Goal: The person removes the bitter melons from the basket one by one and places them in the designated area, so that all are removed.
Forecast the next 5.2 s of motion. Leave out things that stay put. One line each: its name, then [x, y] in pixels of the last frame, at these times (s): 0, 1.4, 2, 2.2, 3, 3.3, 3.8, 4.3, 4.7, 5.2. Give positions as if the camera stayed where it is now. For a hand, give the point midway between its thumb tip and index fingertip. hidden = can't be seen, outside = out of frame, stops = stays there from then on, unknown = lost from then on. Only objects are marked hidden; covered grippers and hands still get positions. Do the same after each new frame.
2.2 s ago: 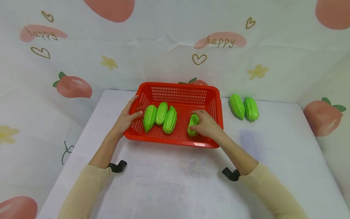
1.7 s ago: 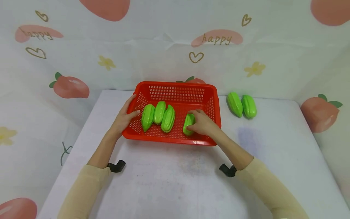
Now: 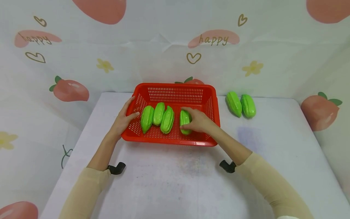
green bitter melon: [185, 122] [193, 113] [200, 113] [205, 112] [224, 110] [231, 110] [240, 110] [250, 108] [258, 106] [262, 107]
right hand: [179, 118] [187, 108] [194, 108] [199, 107] [220, 105] [228, 105] [240, 104] [250, 103] [259, 100] [263, 101]

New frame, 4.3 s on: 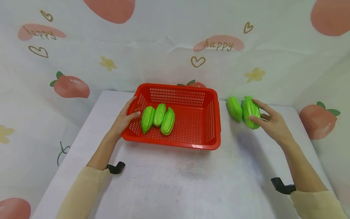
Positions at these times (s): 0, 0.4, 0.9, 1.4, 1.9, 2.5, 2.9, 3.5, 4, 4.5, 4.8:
green bitter melon: [252, 113] [260, 112] [263, 113] [266, 113] [264, 112] [259, 113] stops
right hand: [252, 108] [260, 106] [264, 107] [265, 106] [264, 106] [261, 108] [261, 110] [260, 109] [266, 107] stops

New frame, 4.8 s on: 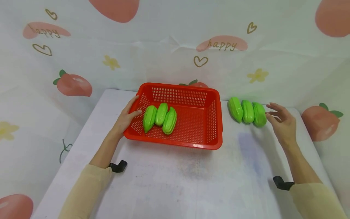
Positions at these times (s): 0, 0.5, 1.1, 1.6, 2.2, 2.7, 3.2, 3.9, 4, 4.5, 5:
right hand: [269, 109] [265, 113] [248, 116] [231, 118] [208, 120] [203, 118] [194, 117] [182, 114] [180, 114] [172, 117] [170, 116]

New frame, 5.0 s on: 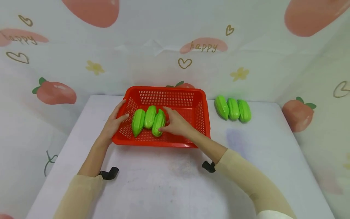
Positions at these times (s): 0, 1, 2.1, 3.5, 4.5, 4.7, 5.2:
green bitter melon: [159, 123] [159, 124] [160, 120] [176, 110] [195, 109] [200, 109] [212, 111]
right hand: [158, 118] [153, 121] [155, 118] [171, 107] [192, 106] [197, 106] [210, 109]

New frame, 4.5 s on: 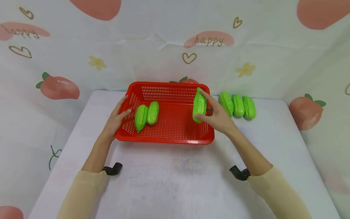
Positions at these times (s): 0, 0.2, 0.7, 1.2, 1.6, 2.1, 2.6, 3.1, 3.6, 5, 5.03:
green bitter melon: [200, 106] [204, 106] [217, 108] [225, 115] [230, 121] [231, 127] stops
right hand: [196, 103] [202, 102] [214, 106] [223, 113] [228, 118] [230, 125] [229, 128] [231, 128] [231, 126] [237, 118] [237, 118]

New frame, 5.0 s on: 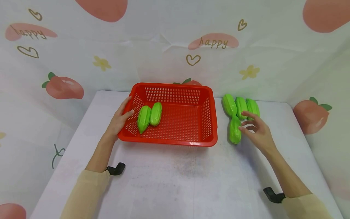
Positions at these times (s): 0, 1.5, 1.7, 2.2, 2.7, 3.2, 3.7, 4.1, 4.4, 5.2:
right hand: [240, 120] [207, 108] [201, 107] [187, 107] [177, 110] [168, 110] [161, 111] [157, 110] [155, 112] [152, 112]

